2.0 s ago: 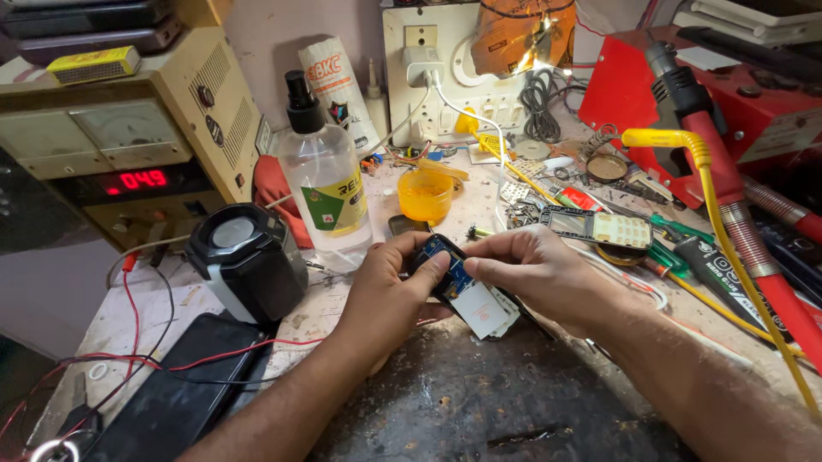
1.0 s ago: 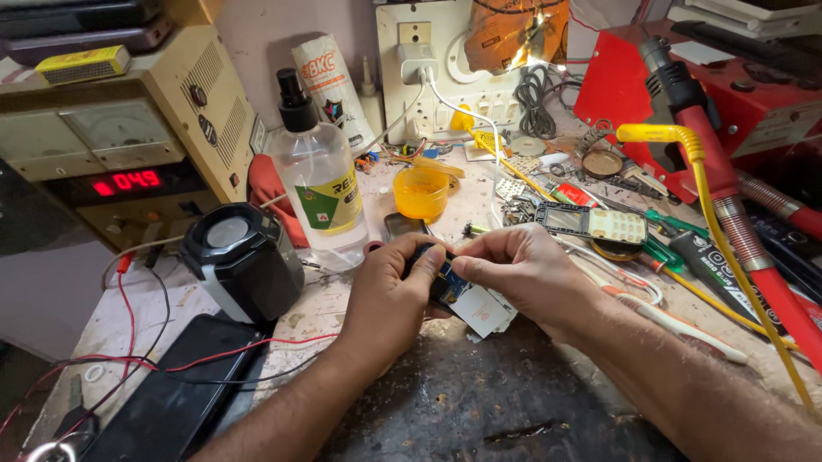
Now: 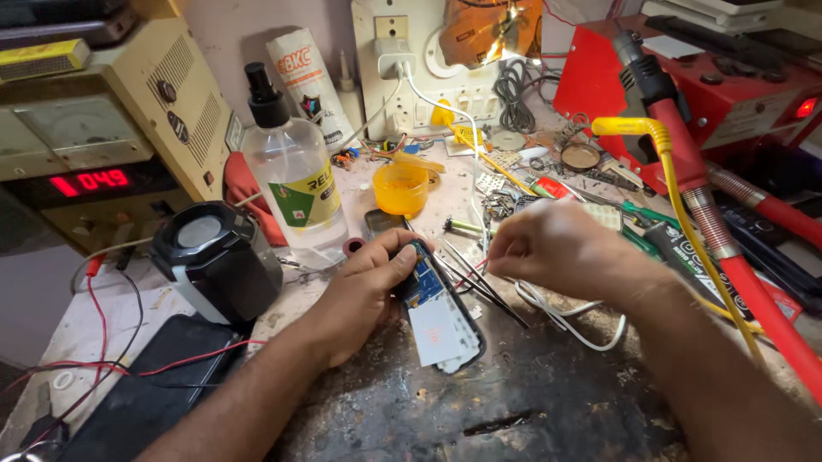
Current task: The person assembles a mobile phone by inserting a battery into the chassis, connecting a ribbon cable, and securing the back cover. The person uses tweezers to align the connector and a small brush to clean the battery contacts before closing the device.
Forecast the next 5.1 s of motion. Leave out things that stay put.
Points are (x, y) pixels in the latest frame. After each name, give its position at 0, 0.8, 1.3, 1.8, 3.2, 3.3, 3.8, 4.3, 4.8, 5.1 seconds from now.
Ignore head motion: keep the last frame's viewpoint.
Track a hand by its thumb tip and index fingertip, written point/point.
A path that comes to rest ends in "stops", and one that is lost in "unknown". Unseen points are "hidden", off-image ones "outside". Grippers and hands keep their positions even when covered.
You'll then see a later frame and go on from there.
black metal tweezers: (485, 285) (511, 180) (495, 196) (471, 223) (476, 215) (473, 218) (464, 234) (470, 222) (476, 215) (472, 223)
right hand: (487, 271)/(490, 257) (531, 170)/(501, 146) (463, 231)/(491, 187) (436, 252)/(466, 219) (444, 246)/(467, 209) (442, 250)/(464, 212) (431, 256)/(456, 223) (435, 246)/(458, 218) (442, 240)/(461, 211) (438, 247)/(458, 216)

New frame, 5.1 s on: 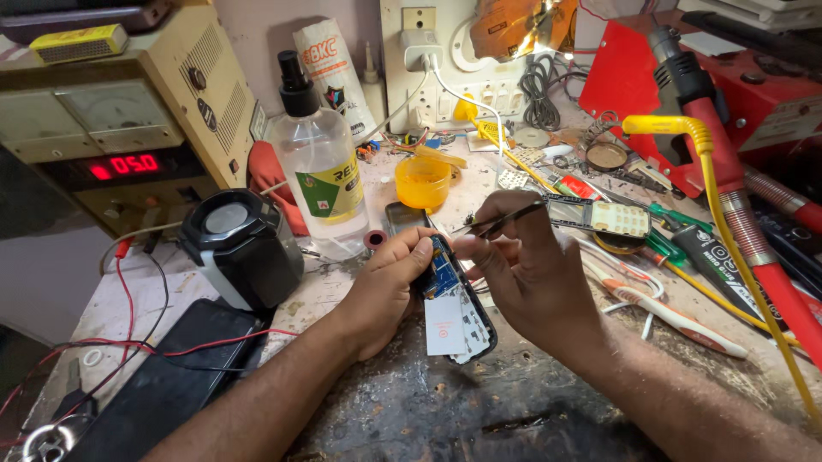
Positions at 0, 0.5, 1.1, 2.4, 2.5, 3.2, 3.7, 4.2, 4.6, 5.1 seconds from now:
opened keypad phone with blue circuit board: (456, 299) (453, 304) (452, 304) (473, 302) (475, 300) (481, 302) (477, 297) (481, 278) (480, 281) (462, 286)
black metal tweezers: (501, 219) (508, 211) (501, 214) (481, 224) (481, 226) (481, 225) (477, 222) (493, 208) (491, 211) (488, 213)
left hand: (428, 242)/(450, 247) (434, 244)/(451, 251) (435, 244)/(452, 252) (441, 255)/(454, 251) (443, 273)/(452, 242) (452, 285)/(451, 241) (449, 277)/(443, 235) (442, 264)/(455, 218) (440, 266)/(453, 218) (451, 260)/(459, 242)
right hand: (465, 242)/(487, 212) (474, 232)/(495, 202) (468, 238)/(486, 206) (463, 263)/(454, 260) (464, 261)/(452, 255) (466, 267)/(457, 257) (463, 249)/(454, 257) (481, 230)/(470, 240) (478, 234)/(467, 243) (468, 239)/(460, 247)

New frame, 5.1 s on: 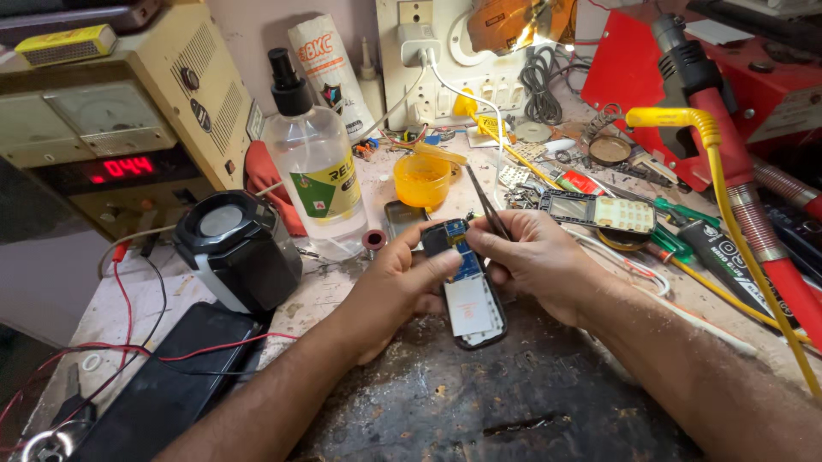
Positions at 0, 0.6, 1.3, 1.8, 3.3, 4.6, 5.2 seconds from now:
opened keypad phone with blue circuit board: (464, 284) (452, 303) (451, 316) (455, 321) (457, 284) (472, 278) (476, 290)
black metal tweezers: (489, 209) (537, 171) (510, 207) (465, 214) (500, 204) (485, 220) (454, 272)
left hand: (451, 258)/(460, 238) (468, 288)/(473, 268) (470, 302)/(478, 283) (474, 309)/(477, 299) (432, 274)/(448, 215) (449, 290)/(442, 207) (464, 311)/(463, 246)
right hand: (469, 236)/(461, 244) (524, 177)/(493, 192) (462, 247)/(468, 232) (452, 247)/(455, 211) (473, 247)/(469, 232) (471, 268)/(477, 251) (469, 288)/(473, 257)

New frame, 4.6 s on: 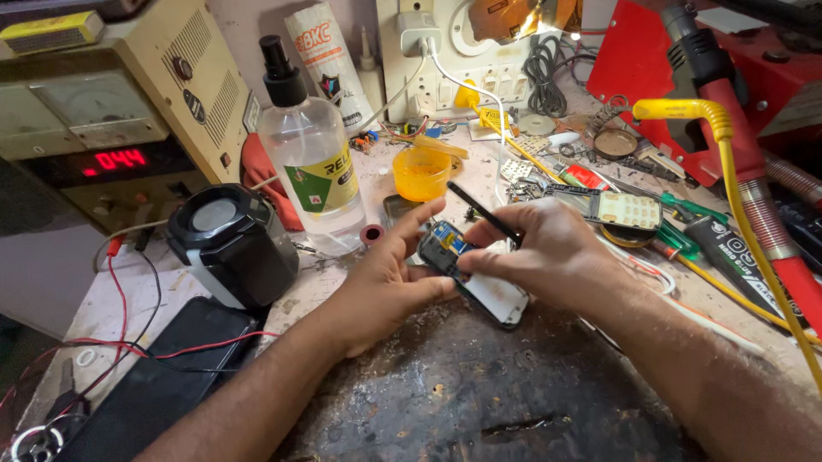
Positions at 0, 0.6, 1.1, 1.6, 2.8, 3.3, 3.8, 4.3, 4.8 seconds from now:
opened keypad phone with blue circuit board: (471, 273) (475, 286) (460, 273) (475, 280) (499, 297) (504, 302) stops
black metal tweezers: (485, 214) (454, 267) (458, 291) (475, 263) (586, 370) (552, 374) (569, 375) (559, 344) (560, 340)
left hand: (448, 286)/(442, 201) (463, 307)/(462, 241) (457, 302)/(459, 241) (459, 306)/(461, 235) (473, 333)/(467, 274) (479, 344)/(478, 273) (480, 344)/(461, 281) (480, 346)/(464, 285) (479, 336)/(469, 250)
right hand: (471, 264)/(478, 246) (468, 284)/(473, 252) (478, 299)/(467, 251) (477, 280)/(471, 255) (522, 349)/(535, 328) (533, 369)/(518, 335) (534, 358)/(522, 335) (521, 342)/(530, 297) (520, 328)/(529, 286)

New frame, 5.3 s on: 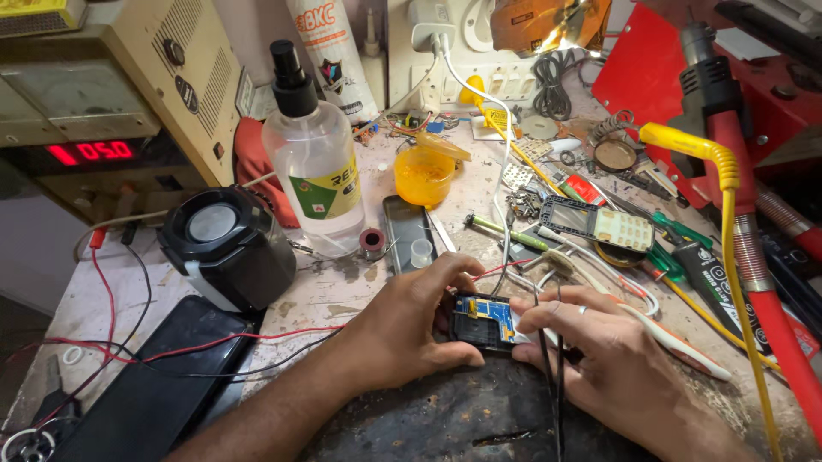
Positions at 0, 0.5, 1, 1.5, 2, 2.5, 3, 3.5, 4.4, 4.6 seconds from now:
opened keypad phone with blue circuit board: (509, 325) (514, 320) (511, 320) (512, 315) (505, 319) (511, 315) (509, 315) (509, 315) (500, 314) (489, 303)
black metal tweezers: (554, 376) (559, 369) (564, 364) (569, 363) (563, 367) (568, 364) (566, 367) (564, 365) (558, 369) (572, 360)
left hand: (479, 365)/(478, 270) (480, 311)/(491, 285) (480, 303)/(496, 289) (484, 305)/(500, 276) (477, 293)/(490, 290) (469, 283)/(495, 281) (450, 270)/(488, 271) (485, 316)/(498, 280) (493, 323)/(488, 274) (484, 310)/(477, 271)
right hand: (518, 355)/(525, 323) (523, 361)/(535, 324) (523, 362)/(545, 318) (528, 358)/(551, 320) (523, 361)/(543, 323) (527, 356)/(550, 316) (525, 361)/(547, 317) (529, 359)/(548, 317) (517, 362)/(538, 316) (525, 350)/(555, 308)

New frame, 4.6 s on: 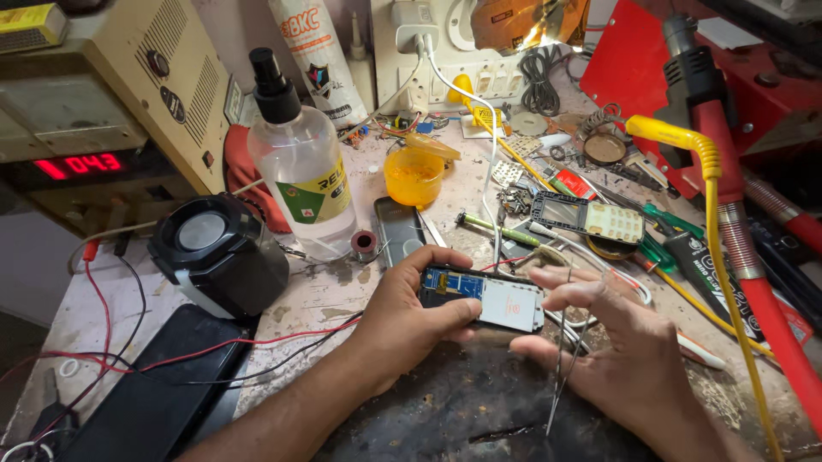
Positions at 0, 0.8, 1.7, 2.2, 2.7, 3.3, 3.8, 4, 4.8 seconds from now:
opened keypad phone with blue circuit board: (483, 299) (481, 303) (474, 286) (485, 285) (491, 293) (491, 296) (489, 305) (488, 310) (488, 283)
black metal tweezers: (566, 353) (551, 338) (622, 301) (617, 295) (615, 295) (628, 287) (612, 300) (611, 319) (619, 305)
left hand: (478, 306)/(470, 269) (435, 259)/(465, 271) (472, 291)/(455, 253) (475, 328)/(440, 240) (478, 340)/(462, 276) (467, 330)/(466, 260) (472, 349)/(470, 273) (466, 348)/(471, 274) (456, 284)/(426, 204)
right hand: (520, 344)/(548, 301) (500, 296)/(519, 276) (538, 297)/(551, 277) (546, 275)/(557, 272) (546, 278)/(554, 273) (556, 274)/(563, 275) (537, 299)/(560, 290) (525, 313)/(559, 295) (538, 300)/(553, 293)

